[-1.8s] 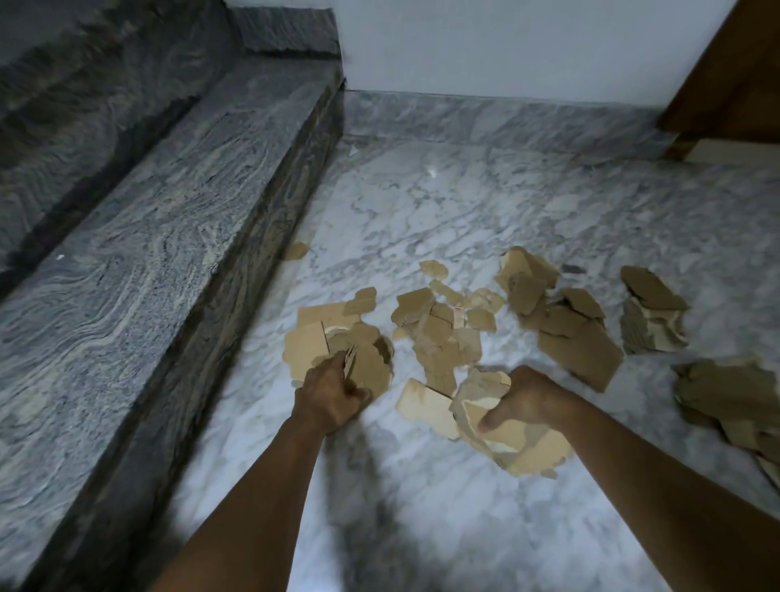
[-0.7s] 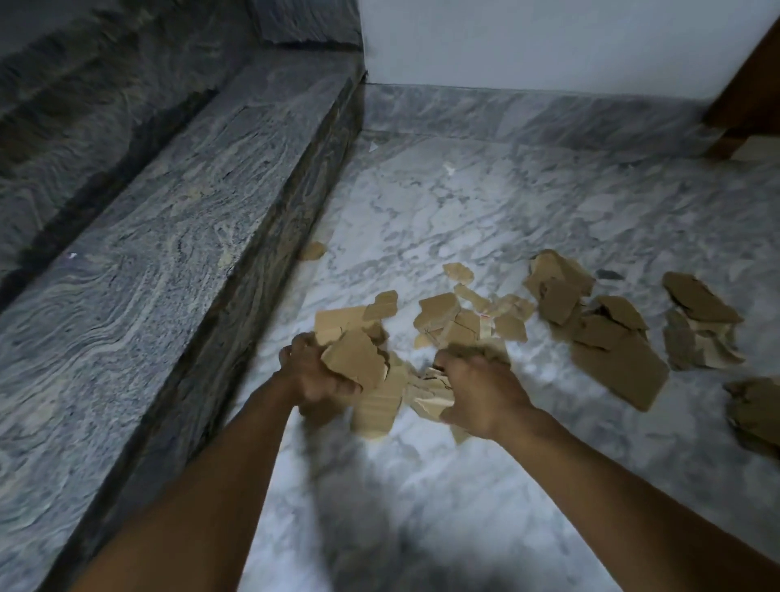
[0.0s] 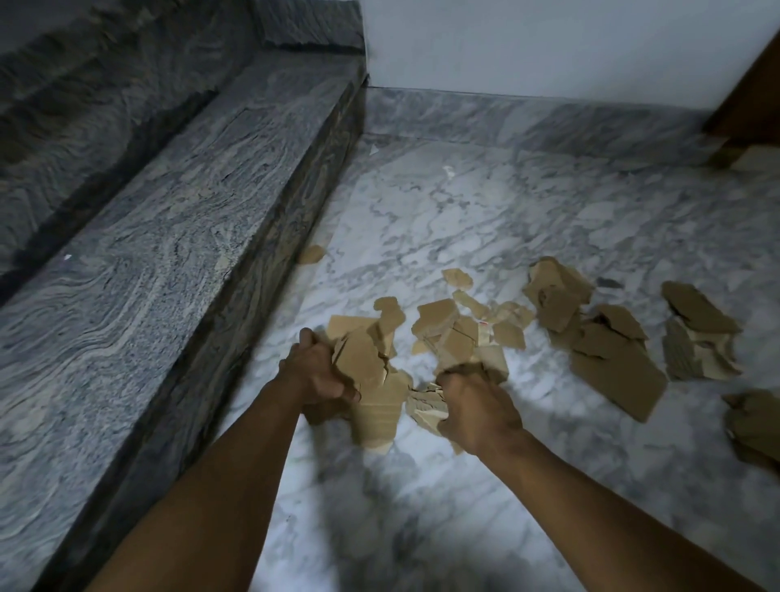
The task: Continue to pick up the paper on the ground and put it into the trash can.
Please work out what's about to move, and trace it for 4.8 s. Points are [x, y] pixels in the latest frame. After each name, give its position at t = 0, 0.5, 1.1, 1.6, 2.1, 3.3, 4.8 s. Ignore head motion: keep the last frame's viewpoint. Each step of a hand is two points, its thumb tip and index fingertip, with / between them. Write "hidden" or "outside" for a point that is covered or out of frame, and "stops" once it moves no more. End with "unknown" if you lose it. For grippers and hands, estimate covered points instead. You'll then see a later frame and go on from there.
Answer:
bunch of brown cardboard scraps: [358, 364] [302, 373] [343, 344] [751, 286] hidden hidden hidden
bunch of pale cardboard scraps: [428, 408] [409, 404] [450, 369] outside hidden hidden hidden
left hand: [365, 401]/[342, 363] [324, 397]/[294, 353] [356, 354]/[351, 323] [735, 302]/[773, 348] unknown
right hand: [451, 416]/[442, 393] [382, 399]/[413, 374] [426, 342]/[465, 313] outside unknown

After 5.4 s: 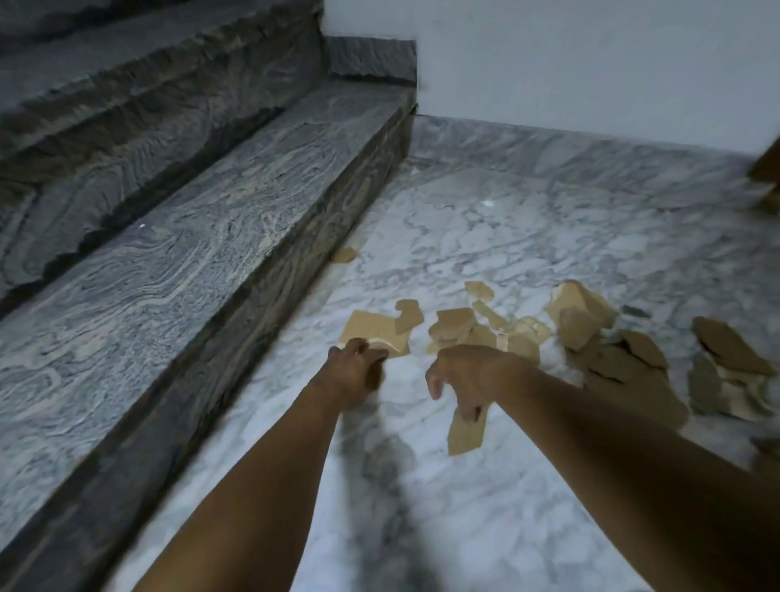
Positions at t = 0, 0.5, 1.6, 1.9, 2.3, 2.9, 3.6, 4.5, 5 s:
bunch of tan cardboard scraps: [374, 336] [374, 352] [329, 345] [369, 280] [363, 268] [369, 271] [379, 292] [400, 296] [447, 323]
bunch of small cardboard scraps: [467, 427] [455, 432] [368, 359] [452, 284] [418, 281] [389, 313] [458, 278] [493, 316] [543, 273]
left hand: [372, 382]/[383, 351] [373, 385]/[365, 376] [338, 348]/[319, 344] [375, 265]/[357, 283] [367, 255]/[353, 255] [374, 270]/[360, 251] [379, 302]/[371, 279] [405, 305]/[397, 299] [454, 331]/[451, 303]
right hand: [474, 417]/[439, 400] [453, 429]/[448, 402] [373, 374]/[383, 347] [444, 305]/[471, 271] [417, 298]/[445, 290] [395, 309]/[408, 305] [452, 279]/[466, 289] [500, 335]/[503, 325] [533, 295]/[540, 299]

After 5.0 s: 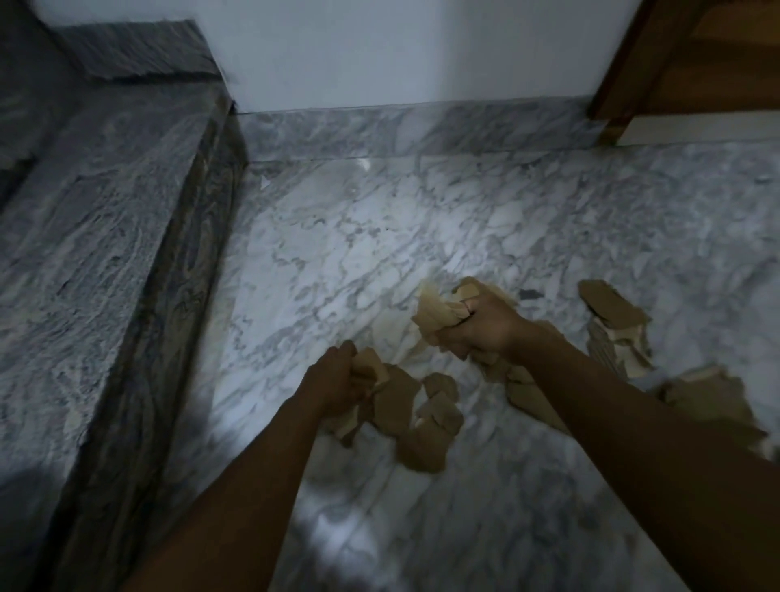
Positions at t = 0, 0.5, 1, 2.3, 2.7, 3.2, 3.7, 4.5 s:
bunch of tan cardboard scraps: [360, 385] [344, 388] [386, 400] [369, 401] [362, 396] [380, 392] [392, 387] [349, 365]
bunch of small cardboard scraps: [440, 316] [427, 401] [456, 377] [433, 393] [441, 388] [458, 348] [438, 396] [452, 348]
left hand: [369, 392]/[356, 356] [358, 401]/[349, 389] [400, 407]/[382, 362] [366, 422]/[350, 395] [357, 412]/[346, 400] [385, 412]/[381, 382] [389, 403]/[386, 374] [364, 384]/[361, 363]
right hand: [436, 340]/[445, 342] [431, 426]/[436, 405] [459, 393]/[473, 388] [438, 408]/[453, 396] [446, 400]/[456, 367] [457, 383]/[465, 363] [450, 407]/[457, 367] [438, 372]/[460, 351]

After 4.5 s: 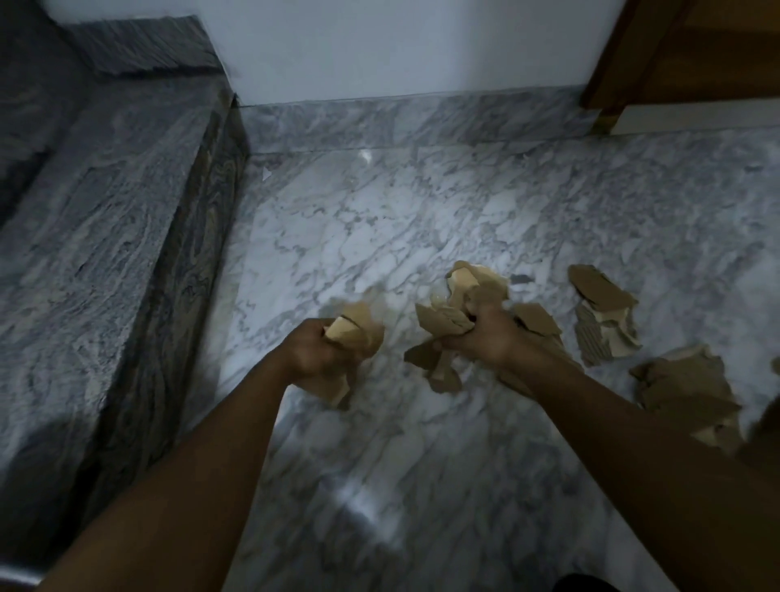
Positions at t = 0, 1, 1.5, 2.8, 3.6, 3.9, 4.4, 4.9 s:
bunch of tan cardboard scraps: [346, 343] [353, 372] [355, 374] [526, 354] [377, 362] [367, 356] [383, 355] [484, 311]
bunch of small cardboard scraps: [444, 327] [442, 324] [418, 371] [577, 370] [499, 337] [469, 335] [485, 322] [529, 365]
pile of large brown cardboard scraps: [540, 336] [540, 336] [540, 336] outside [686, 315] [539, 317] [590, 268] hidden
left hand: [360, 360]/[358, 341] [352, 382]/[344, 366] [353, 383]/[347, 366] [532, 361]/[531, 350] [388, 383]/[362, 370] [370, 373]/[362, 353] [388, 377]/[378, 363] [475, 326]/[494, 286]
right hand: [430, 349]/[451, 331] [433, 346]/[440, 346] [427, 370]/[438, 353] [591, 386]/[600, 352] [513, 352]/[521, 338] [484, 344]/[499, 325] [507, 340]/[515, 329] [544, 362]/[537, 332]

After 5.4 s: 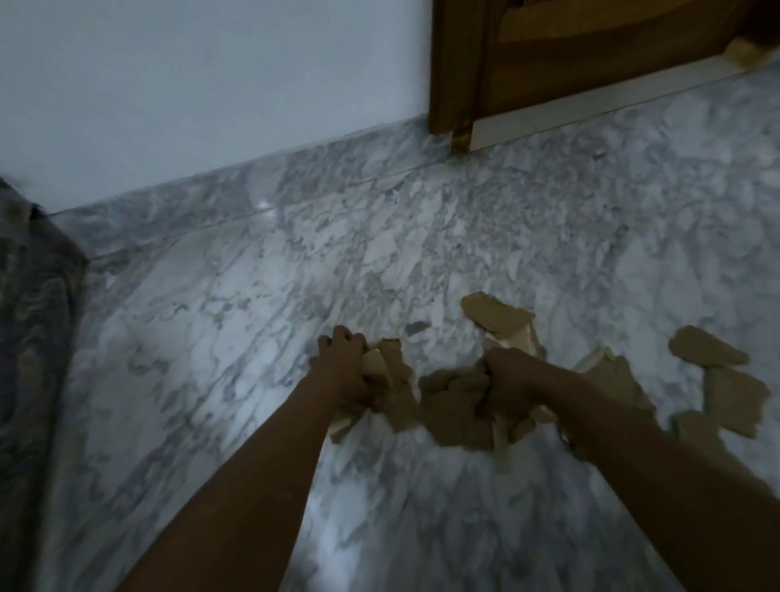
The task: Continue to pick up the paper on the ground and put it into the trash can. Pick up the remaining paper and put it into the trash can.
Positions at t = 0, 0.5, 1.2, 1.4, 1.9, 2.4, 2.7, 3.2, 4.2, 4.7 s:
bunch of tan cardboard scraps: [381, 377] [319, 368] [306, 381] [339, 374] [391, 381] [387, 378] [388, 378] [531, 277] hidden hidden
bunch of small cardboard scraps: [459, 406] [451, 346] [383, 398] [473, 392] [494, 403] [487, 331] [479, 330] [634, 337] hidden hidden
left hand: [377, 399]/[365, 346] [340, 382]/[327, 365] [324, 400]/[311, 379] [360, 390]/[344, 373] [414, 405]/[397, 381] [400, 397]/[382, 380] [395, 402]/[386, 383] [566, 303]/[563, 288] unknown
right hand: [475, 414]/[481, 401] [454, 365]/[457, 349] [396, 406]/[397, 380] [487, 404]/[493, 394] [510, 413]/[508, 366] [482, 335]/[509, 318] [478, 338]/[498, 307] [626, 325]/[628, 315] unknown

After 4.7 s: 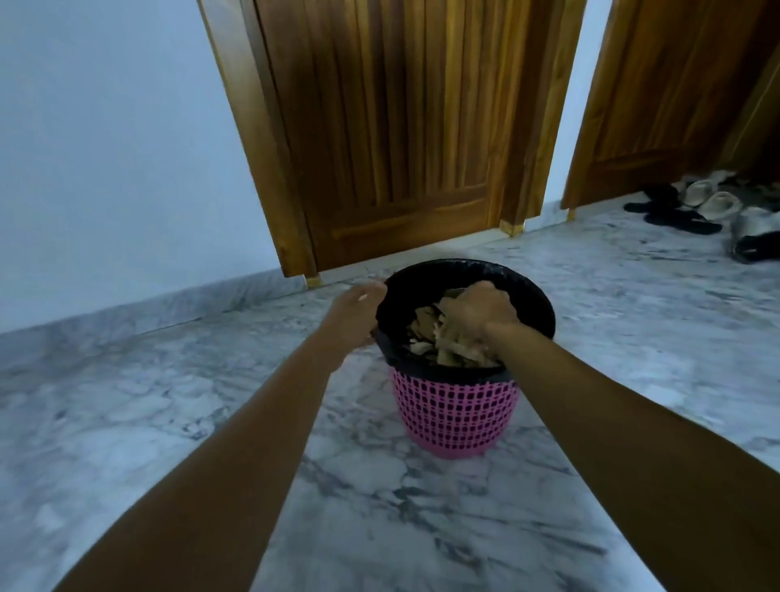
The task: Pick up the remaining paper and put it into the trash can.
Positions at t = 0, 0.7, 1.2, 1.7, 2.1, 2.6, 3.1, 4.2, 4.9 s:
left hand: [384, 285]/[386, 292] outside outside outside outside outside outside outside outside
right hand: [438, 294]/[460, 307] outside outside outside outside outside outside outside outside

